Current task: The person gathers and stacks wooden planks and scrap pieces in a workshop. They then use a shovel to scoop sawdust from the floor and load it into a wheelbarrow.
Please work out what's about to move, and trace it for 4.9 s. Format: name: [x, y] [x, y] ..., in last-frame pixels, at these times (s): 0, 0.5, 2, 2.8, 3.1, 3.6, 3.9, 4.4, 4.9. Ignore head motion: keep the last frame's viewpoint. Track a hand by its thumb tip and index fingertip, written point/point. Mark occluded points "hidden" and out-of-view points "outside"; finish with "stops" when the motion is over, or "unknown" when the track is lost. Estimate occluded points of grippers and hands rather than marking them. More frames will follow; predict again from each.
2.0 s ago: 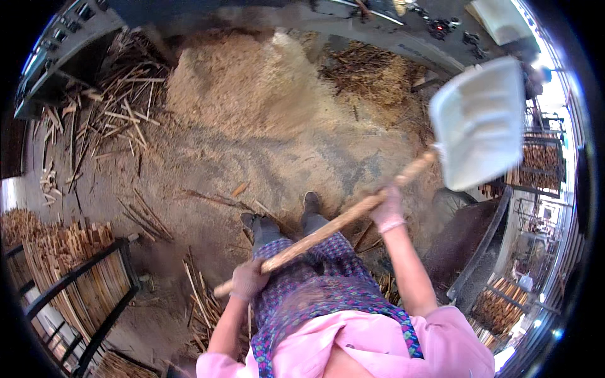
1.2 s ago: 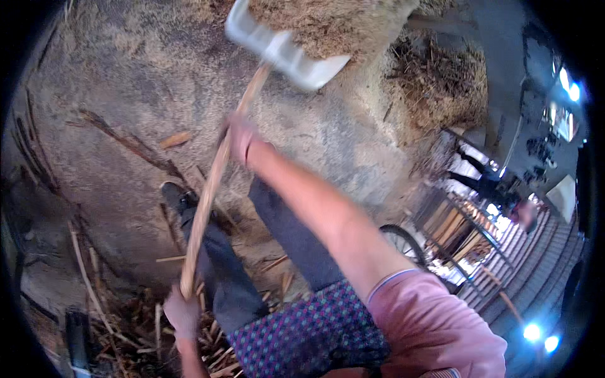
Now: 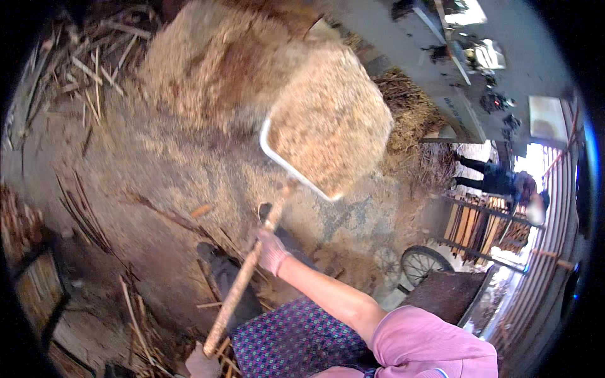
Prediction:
white scoop shovel with wooden handle: [286, 193] [479, 232] [499, 270] [201, 101] [214, 85] [212, 80] [201, 128] [222, 70] [223, 71]
left hand: [213, 352]/[206, 347] [239, 329]/[235, 313] [215, 307]/[216, 296] [148, 299]/[140, 292] [145, 277]/[141, 273] [158, 281]/[152, 273] [166, 315]/[159, 314] [165, 268]/[157, 263] [174, 268]/[169, 261]
right hand: [255, 230]/[252, 234] [439, 242]/[435, 244] [459, 265]/[448, 263] [171, 140]/[174, 151] [178, 109]/[179, 117] [192, 111]/[192, 118] [178, 168]/[180, 179] [194, 100]/[194, 106] [199, 99]/[200, 103]

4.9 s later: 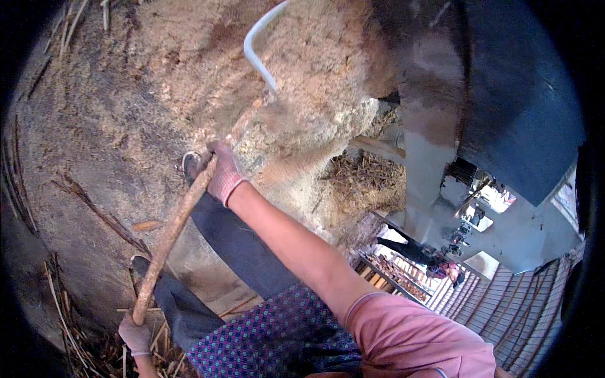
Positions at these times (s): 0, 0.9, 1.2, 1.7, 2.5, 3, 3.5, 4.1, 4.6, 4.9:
white scoop shovel with wooden handle: [255, 107] [258, 326] [350, 343] outside outside [289, 341] [111, 248] [176, 139] [208, 102] [225, 81]
left hand: [140, 322]/[133, 313] outside outside outside outside outside unknown
right hand: [209, 140]/[208, 147] [207, 334]/[205, 337] [309, 347]/[304, 350] [380, 374]/[377, 373] [353, 376]/[348, 377] [244, 338]/[238, 342] [94, 284]/[94, 291] [130, 188]/[129, 196] [159, 141]/[158, 151] [181, 117]/[180, 124]

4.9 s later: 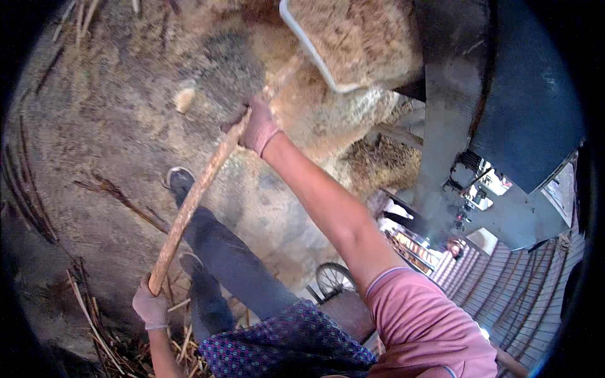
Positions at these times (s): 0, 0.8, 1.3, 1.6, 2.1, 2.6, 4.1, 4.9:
white scoop shovel with wooden handle: [291, 66] [228, 229] [308, 336] [348, 337] [398, 357] [374, 358] [402, 241] [351, 223]
left hand: [157, 290]/[145, 274] outside outside outside outside [345, 365]/[354, 356] [351, 298]/[351, 289] outside
right hand: [244, 97]/[244, 104] [177, 265]/[181, 276] [247, 340]/[248, 346] [304, 342]/[300, 345] [395, 345]/[392, 344] [366, 348]/[363, 349] [369, 229]/[364, 227] [320, 294]/[310, 300]

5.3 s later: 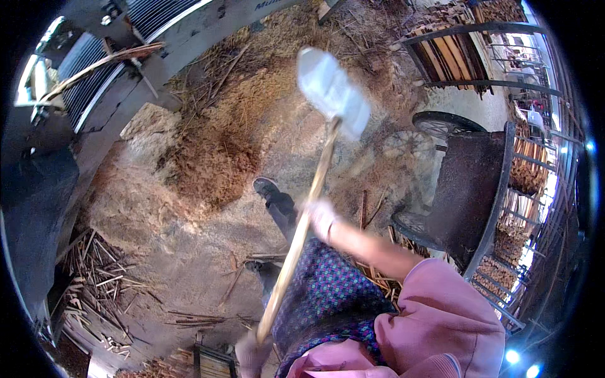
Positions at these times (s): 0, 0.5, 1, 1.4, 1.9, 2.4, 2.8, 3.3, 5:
white scoop shovel with wooden handle: [334, 129] [319, 91] [239, 191] [317, 148] [370, 62] [318, 134] [354, 163] [334, 139] [258, 148]
left hand: [270, 337]/[260, 331] [287, 273]/[268, 250] outside/[235, 373] [251, 360]/[238, 353] [324, 215]/[312, 201] [262, 348]/[248, 342] [284, 348]/[269, 333] [320, 338]/[304, 329] outside/[245, 377]
right hand: [301, 203]/[300, 202] [308, 126]/[306, 131] [220, 272]/[222, 281] [273, 228]/[273, 232] [341, 113]/[342, 117] [281, 227]/[282, 225] [317, 212]/[319, 221] [316, 187]/[317, 196] [231, 239]/[238, 239]

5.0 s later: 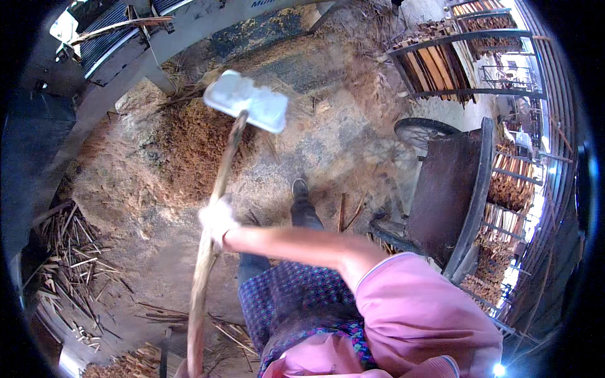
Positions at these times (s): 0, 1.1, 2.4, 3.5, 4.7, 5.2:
white scoop shovel with wooden handle: [241, 121] [228, 182] [249, 203] [231, 180] [445, 149] [521, 232]
left hand: [206, 372]/[196, 359] outside [320, 337]/[315, 337] [300, 307]/[292, 307] [258, 340]/[249, 332] [298, 340]/[314, 349]
right hand: [204, 209]/[210, 210] [182, 271]/[187, 276] [267, 259]/[270, 263] [246, 220]/[248, 221] [370, 220]/[369, 228] [488, 216]/[483, 218]

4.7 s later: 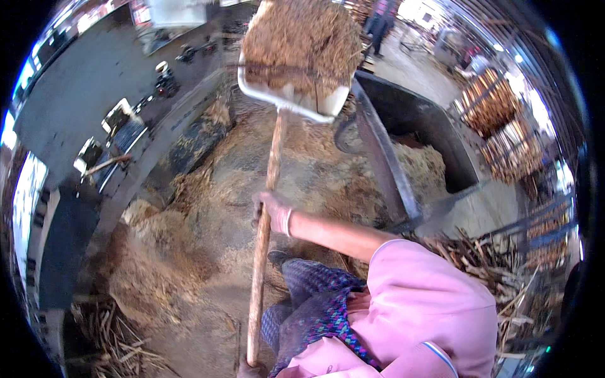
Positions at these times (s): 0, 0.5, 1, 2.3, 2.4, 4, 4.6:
white scoop shovel with wooden handle: [282, 119] [388, 87] [378, 137] [194, 270] [194, 271] [231, 153] [372, 87]
left hand: [260, 361]/[248, 354] [219, 300]/[206, 284] [261, 306]/[254, 299] [311, 354]/[305, 356] [309, 355]/[303, 356] [283, 368]/[272, 366] [228, 299]/[210, 285]
right hand: [257, 199]/[259, 204] [341, 116]/[341, 122] [345, 169]/[349, 177] [226, 296]/[231, 298] [226, 295]/[230, 296] [234, 230]/[237, 238] [330, 130]/[331, 136]

